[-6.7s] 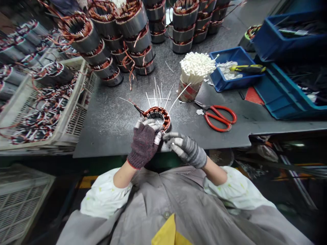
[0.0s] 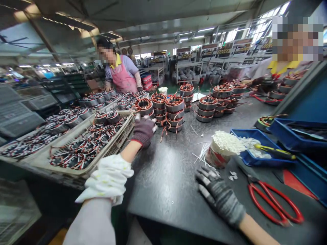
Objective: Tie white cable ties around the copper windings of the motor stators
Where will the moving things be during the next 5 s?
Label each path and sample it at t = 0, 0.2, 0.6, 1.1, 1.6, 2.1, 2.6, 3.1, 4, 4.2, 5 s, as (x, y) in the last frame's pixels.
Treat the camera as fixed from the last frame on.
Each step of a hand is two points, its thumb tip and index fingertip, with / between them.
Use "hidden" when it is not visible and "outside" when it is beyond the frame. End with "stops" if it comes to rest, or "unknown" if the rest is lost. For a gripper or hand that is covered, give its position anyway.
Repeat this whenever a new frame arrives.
copper-wound motor stator: (174, 103) (176, 103) (175, 104) (178, 122) (188, 185) (194, 190) (190, 186) stops
copper-wound motor stator: (175, 114) (175, 114) (176, 117) (185, 129) stops
copper-wound motor stator: (175, 122) (175, 122) (175, 125) (182, 139) stops
copper-wound motor stator: (175, 129) (175, 129) (175, 132) (181, 146) stops
white cable tie: hidden hidden hidden hidden hidden hidden hidden hidden (240, 165) (216, 205) (201, 194)
left hand: (157, 127)/(156, 123) (180, 107)/(175, 100) (182, 111)/(175, 107) (189, 128)/(177, 130) (188, 214)/(190, 203) (182, 181)/(185, 174) (193, 217)/(201, 205) (191, 200)/(197, 194) (192, 201)/(198, 193) (193, 202)/(197, 192) (193, 193)/(191, 177)
right hand: (199, 186)/(192, 174) (202, 186)/(196, 176) (201, 185)/(195, 176) (200, 183)/(194, 174) (215, 182)/(211, 172) (217, 183)/(217, 176) (189, 207)/(188, 200) (243, 153)/(239, 153) (257, 185)/(243, 177) outside (214, 221)/(202, 216)

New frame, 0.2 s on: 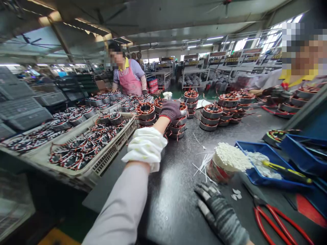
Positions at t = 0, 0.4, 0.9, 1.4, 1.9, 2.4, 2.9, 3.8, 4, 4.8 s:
copper-wound motor stator: (179, 109) (178, 110) (180, 129) (185, 201) (191, 207) (187, 202) (188, 199) stops
copper-wound motor stator: (179, 120) (178, 123) (186, 139) stops
copper-wound motor stator: (178, 129) (177, 132) (182, 148) stops
copper-wound motor stator: (178, 135) (177, 139) (181, 155) stops
white cable tie: hidden hidden hidden hidden hidden hidden hidden (245, 185) (215, 230) (199, 213)
left hand: (183, 114)/(179, 106) (185, 118)/(178, 113) (191, 138)/(178, 137) (182, 234)/(185, 222) (178, 195)/(182, 187) (188, 240)/(198, 227) (187, 218)/(194, 212) (188, 219)/(195, 211) (189, 221)/(195, 209) (190, 211)/(188, 192)
right hand: (200, 201)/(195, 189) (200, 200)/(193, 188) (199, 198)/(193, 186) (216, 200)/(211, 187) (217, 201)/(218, 192) (184, 226)/(184, 217) (249, 170)/(245, 169) (265, 213)/(248, 199) outside outside/(198, 240)

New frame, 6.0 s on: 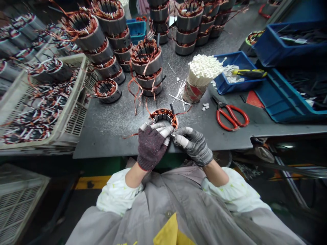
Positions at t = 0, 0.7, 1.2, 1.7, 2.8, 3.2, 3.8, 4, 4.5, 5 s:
copper-wound motor stator: (163, 122) (163, 122) (163, 123) (169, 129) (164, 128) (163, 123) stops
white cable tie: (173, 135) (182, 133) (173, 137) (188, 140) (194, 118) (191, 109) (193, 108) (192, 108) stops
white cable tie: hidden hidden hidden hidden hidden (184, 140) (170, 126) (176, 133) (173, 135) (172, 132)
left hand: (168, 137)/(173, 129) (170, 135)/(172, 129) (166, 137)/(167, 133) (164, 144)/(166, 138) (166, 141)/(171, 136) (166, 136)/(169, 131) (165, 134)/(166, 127) (169, 134)/(169, 128) (169, 135)/(171, 130) (170, 136)/(172, 130)
right hand: (173, 136)/(173, 135) (189, 132)/(185, 138) (179, 138)/(177, 145) (180, 138)/(176, 133) (225, 72)/(219, 72) (203, 163)/(192, 157) (179, 148)/(170, 145) (174, 138)/(175, 135) (173, 135)/(174, 136) (174, 135)/(176, 136)

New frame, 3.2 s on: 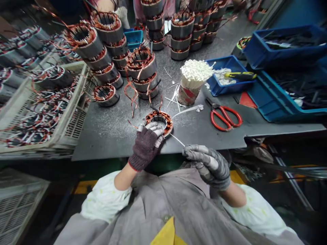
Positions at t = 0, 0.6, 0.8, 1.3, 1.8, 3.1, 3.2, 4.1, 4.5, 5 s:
white cable tie: (185, 111) (187, 110) (185, 110) (184, 112) (184, 112) (187, 109) (181, 106) (170, 95) (166, 94) (164, 94)
white cable tie: (177, 140) (165, 128) (171, 134) (168, 137) (167, 133) (194, 136) (191, 128) (187, 113) (185, 109) (186, 108)
white cable tie: hidden hidden hidden hidden hidden hidden hidden hidden (180, 127) (169, 143)
left hand: (161, 137)/(164, 132) (160, 135)/(161, 129) (164, 135)/(163, 129) (164, 136)/(165, 132) (165, 138)/(167, 131) (153, 142)/(159, 137) (154, 143)/(162, 141) (158, 137)/(162, 133) (159, 136)/(164, 130) (161, 137)/(164, 130)
right hand: (195, 163)/(184, 157) (173, 148)/(165, 146) (168, 139)/(170, 136) (168, 136)/(169, 137) (168, 136)/(171, 138) (164, 135)/(161, 137) (164, 133)/(162, 136) (209, 75)/(207, 79) (194, 151)/(189, 147) (179, 160)/(171, 159)

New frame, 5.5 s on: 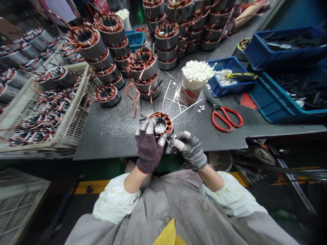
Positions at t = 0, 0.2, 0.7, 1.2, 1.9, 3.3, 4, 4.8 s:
red-handled scissors: (222, 115) (222, 115) (222, 115) (222, 115) (222, 115) (218, 113) (182, 134) (187, 130)
white cable tie: (166, 95) (166, 94) (166, 94) (166, 95) (171, 99) hidden hidden hidden
white cable tie: (187, 109) (188, 109) (187, 109) (186, 109) (189, 112) (159, 111) (158, 114) hidden
white cable tie: (165, 132) (165, 128) (167, 136) (168, 135) (167, 140) (170, 125) (154, 123) (158, 125)
left hand: (163, 135)/(157, 121) (163, 135)/(158, 122) (164, 137)/(166, 133) (165, 138)/(166, 132) (162, 138)/(162, 135) (164, 127)/(161, 129) (152, 135)/(153, 133) (155, 136)/(155, 135)
right hand: (171, 143)/(173, 141) (170, 151)/(170, 147) (168, 138)/(169, 138) (167, 137)/(170, 141) (172, 139)/(171, 147) (223, 120)/(230, 116) (180, 141)/(186, 126) (180, 134)/(188, 125)

